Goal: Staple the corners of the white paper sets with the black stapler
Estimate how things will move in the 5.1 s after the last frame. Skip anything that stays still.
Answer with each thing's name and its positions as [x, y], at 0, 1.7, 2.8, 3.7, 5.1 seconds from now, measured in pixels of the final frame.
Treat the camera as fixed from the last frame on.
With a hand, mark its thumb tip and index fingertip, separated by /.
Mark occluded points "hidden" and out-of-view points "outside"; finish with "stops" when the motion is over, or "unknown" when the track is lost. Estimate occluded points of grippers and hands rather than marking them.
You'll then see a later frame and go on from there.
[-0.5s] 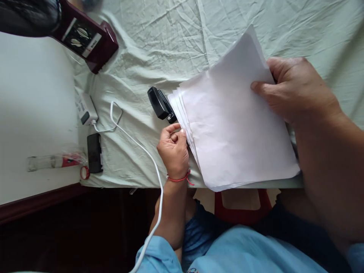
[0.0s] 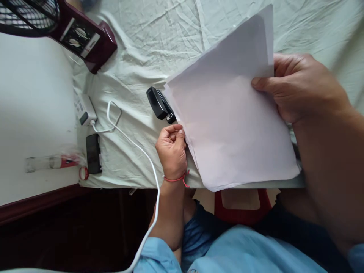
stack of white paper sheets: [232, 112] [231, 119] [230, 118] [228, 123] [224, 125]
left hand: [185, 128]/[179, 128] [184, 128]/[185, 132] [182, 127]/[187, 131] [182, 127]/[184, 130] [179, 125]/[185, 135]

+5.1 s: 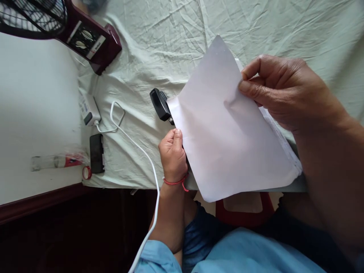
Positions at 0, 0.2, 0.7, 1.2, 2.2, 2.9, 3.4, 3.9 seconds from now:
stack of white paper sheets: [226, 127] [227, 127] [229, 130] [229, 132] [203, 92] [168, 44] [220, 74] [205, 72]
left hand: [182, 126]/[187, 137] [183, 126]/[188, 133] [186, 126]/[188, 135] [187, 127]/[189, 135] [149, 116]/[174, 111] [134, 117]/[140, 111] [174, 132]/[158, 119] [176, 135]/[170, 123]
right hand: [237, 84]/[240, 89] [239, 82]/[242, 88] [251, 83]/[250, 85] [250, 83]/[247, 86] [256, 102]/[254, 91] [250, 91]/[249, 62] [265, 104]/[275, 63] [253, 104]/[251, 84]

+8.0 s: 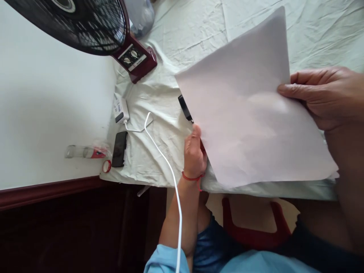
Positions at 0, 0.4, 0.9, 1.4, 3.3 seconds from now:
stack of white paper sheets: [253, 110] [246, 114] [244, 119] [250, 116] [257, 125]
right hand: [274, 91]/[272, 89] [271, 89]/[270, 84] [269, 92]/[267, 84] [268, 98]/[268, 91] [280, 101]/[286, 102]

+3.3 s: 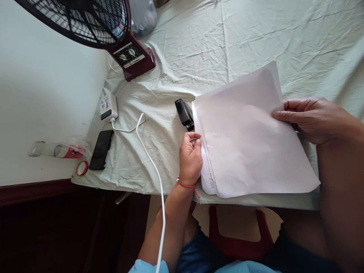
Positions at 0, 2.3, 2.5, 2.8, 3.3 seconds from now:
stack of white paper sheets: [249, 136] [241, 143] [241, 143] [240, 144] [238, 142]
left hand: [202, 138]/[200, 137] [204, 133]/[205, 138] [203, 134]/[205, 137] [202, 134]/[205, 138] [210, 131]/[206, 129]
right hand: [269, 117]/[274, 118] [269, 116]/[270, 115] [268, 119]/[271, 118] [265, 119]/[267, 118] [262, 116]/[264, 115]

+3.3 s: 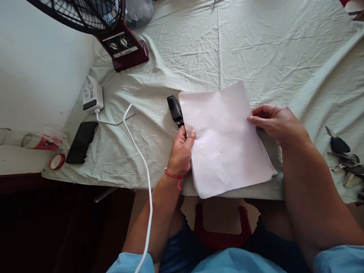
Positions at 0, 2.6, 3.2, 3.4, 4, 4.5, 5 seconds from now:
stack of white paper sheets: [224, 140] [212, 97] [228, 146] [232, 162] [226, 141] [231, 155] [228, 156]
right hand: [246, 118]/[248, 117] [245, 130]/[247, 122] [256, 124]/[258, 103] [241, 149]/[243, 146] [238, 121]/[238, 126] [240, 126]/[240, 130] [237, 129]/[242, 133]

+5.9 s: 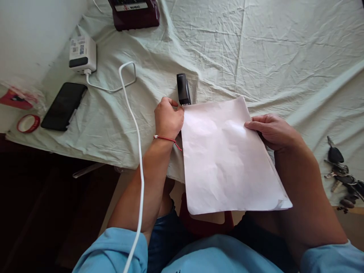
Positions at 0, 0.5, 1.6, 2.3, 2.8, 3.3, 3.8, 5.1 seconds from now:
stack of white paper sheets: [229, 155] [227, 148] [244, 125] [227, 137] [228, 139] [229, 136] [230, 138] [232, 138]
left hand: [180, 108]/[176, 106] [175, 105]/[175, 88] [176, 102]/[178, 107] [197, 120]/[188, 130] [193, 118]/[191, 124] [189, 122]/[189, 118] [193, 120]/[191, 120] [196, 115]/[192, 122]
right hand: [240, 125]/[246, 130] [243, 123]/[246, 126] [264, 108]/[263, 102] [247, 114]/[248, 109] [250, 115]/[250, 108] [254, 113]/[255, 106] [254, 114]/[255, 106] [260, 109]/[263, 104]

